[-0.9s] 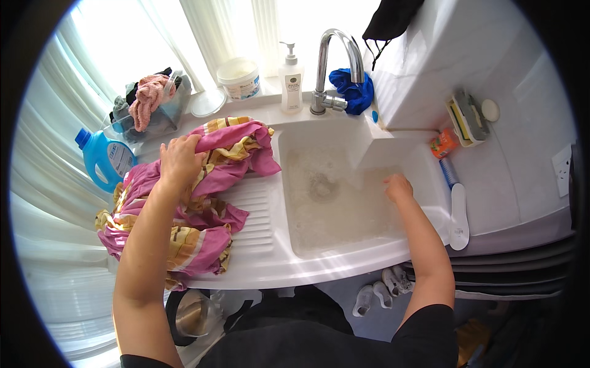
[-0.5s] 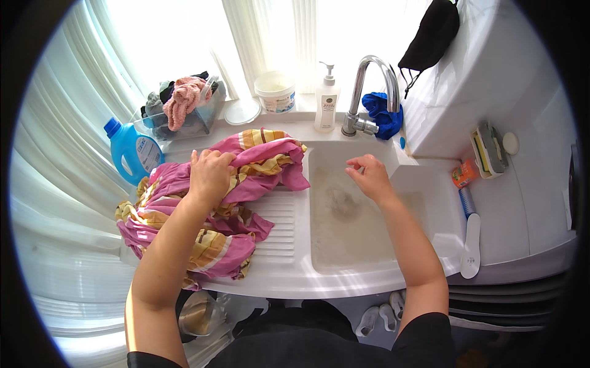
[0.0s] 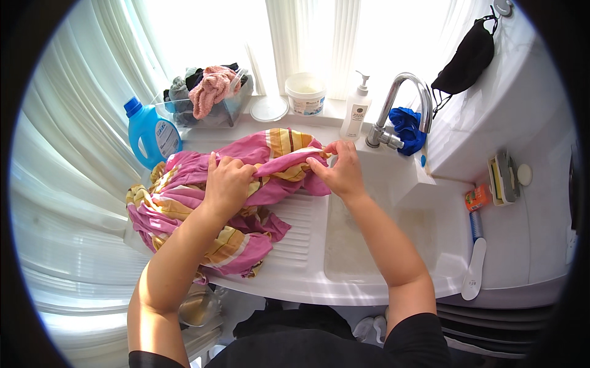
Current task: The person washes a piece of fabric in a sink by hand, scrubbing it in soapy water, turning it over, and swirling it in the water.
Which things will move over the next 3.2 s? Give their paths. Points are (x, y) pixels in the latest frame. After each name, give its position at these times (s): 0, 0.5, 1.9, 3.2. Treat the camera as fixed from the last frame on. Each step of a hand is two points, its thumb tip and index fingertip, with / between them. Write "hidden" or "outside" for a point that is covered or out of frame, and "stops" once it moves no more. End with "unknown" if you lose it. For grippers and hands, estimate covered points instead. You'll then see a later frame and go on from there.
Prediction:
pink and yellow patterned fabric: (226, 198) (223, 196) (236, 194) (238, 196)
left hand: (252, 175)/(254, 170) (256, 194)/(255, 193) (291, 148)/(285, 150) (303, 162)/(295, 160)
right hand: (314, 162)/(326, 151) (330, 141)/(334, 142) (362, 205)/(364, 205) (380, 197)/(381, 197)

